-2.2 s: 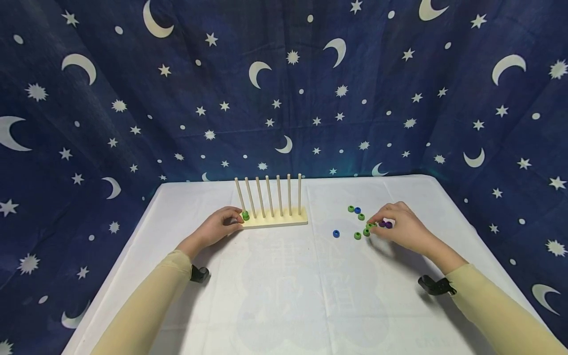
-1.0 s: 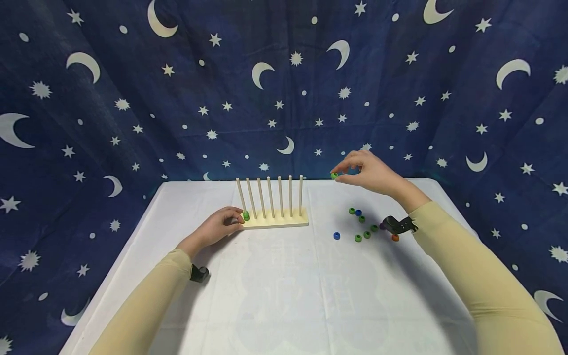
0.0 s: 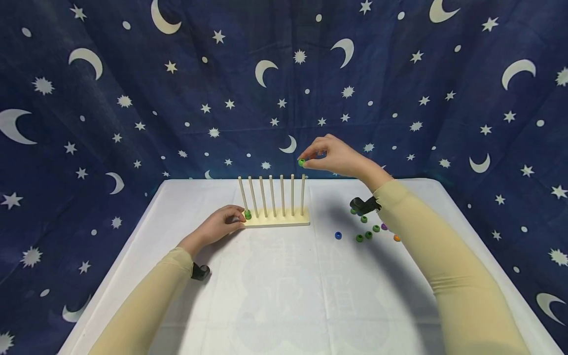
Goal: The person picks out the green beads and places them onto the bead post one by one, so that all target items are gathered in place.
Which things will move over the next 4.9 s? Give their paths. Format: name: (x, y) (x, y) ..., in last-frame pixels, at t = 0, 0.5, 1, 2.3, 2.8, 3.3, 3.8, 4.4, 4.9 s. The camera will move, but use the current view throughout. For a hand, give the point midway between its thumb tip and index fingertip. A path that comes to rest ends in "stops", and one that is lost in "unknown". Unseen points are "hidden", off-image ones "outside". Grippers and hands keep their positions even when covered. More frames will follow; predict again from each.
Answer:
green bead: (302, 162) (283, 163) (262, 168) (238, 174) (239, 176) (238, 176) (239, 176) (240, 180) (247, 211)
right hand: (304, 163) (285, 163) (263, 168) (240, 176) (240, 176) (241, 176) (240, 178) (241, 179) (247, 175)

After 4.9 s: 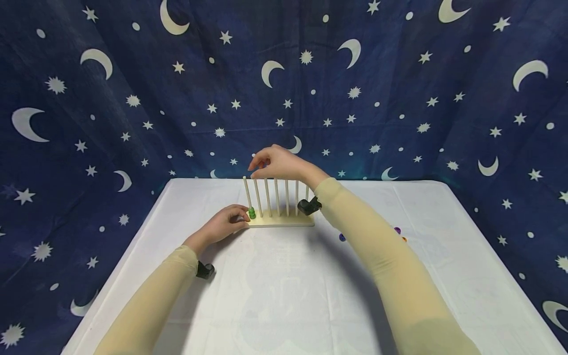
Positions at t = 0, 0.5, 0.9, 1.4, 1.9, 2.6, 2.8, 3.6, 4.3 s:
right hand: (252, 175) (272, 170) (295, 174) (324, 184) (345, 197) (372, 211) (378, 216) (387, 229) (386, 232)

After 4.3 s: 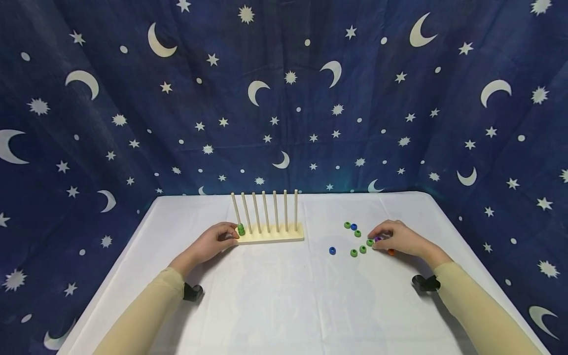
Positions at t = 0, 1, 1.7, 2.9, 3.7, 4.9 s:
green bead: (370, 243) (370, 241) (370, 242) (366, 208) (328, 186) (273, 181)
right hand: (374, 242) (373, 242) (373, 243) (368, 210) (331, 187) (275, 183)

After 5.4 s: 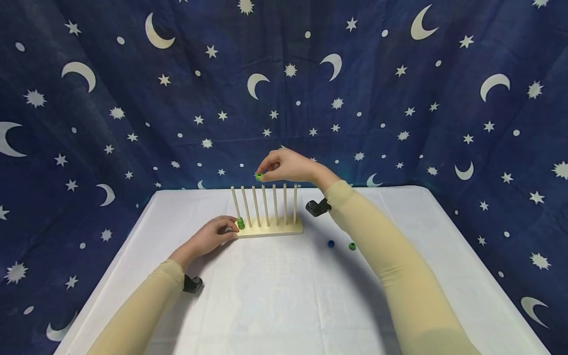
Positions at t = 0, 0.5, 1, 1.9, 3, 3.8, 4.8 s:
green bead: (259, 177) (242, 181) (232, 183) (230, 184) (240, 216) stops
right hand: (260, 178) (244, 182) (234, 185) (231, 186) (233, 188) (247, 177) (309, 174)

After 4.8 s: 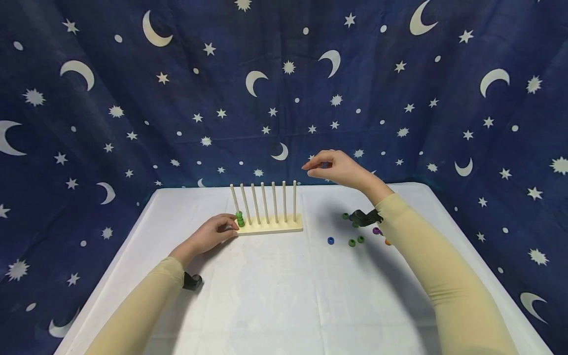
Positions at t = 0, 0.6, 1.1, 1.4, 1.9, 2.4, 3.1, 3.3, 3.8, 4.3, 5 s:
right hand: (308, 171) (328, 198) (346, 220) (356, 227) (361, 237) (364, 238) unknown

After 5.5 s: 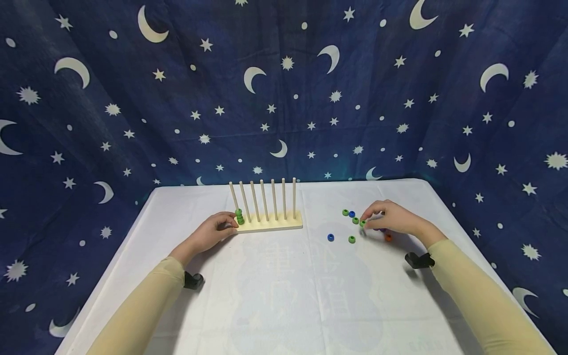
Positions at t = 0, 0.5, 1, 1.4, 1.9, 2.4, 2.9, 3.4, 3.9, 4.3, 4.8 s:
green bead: (362, 223) (357, 205) (341, 188) (328, 181) (314, 177) (299, 174) (284, 174) (267, 173) (253, 174) (242, 178) (233, 179)
right hand: (366, 224) (360, 207) (345, 191) (332, 183) (316, 178) (302, 175) (286, 174) (269, 173) (255, 175) (244, 178) (234, 179)

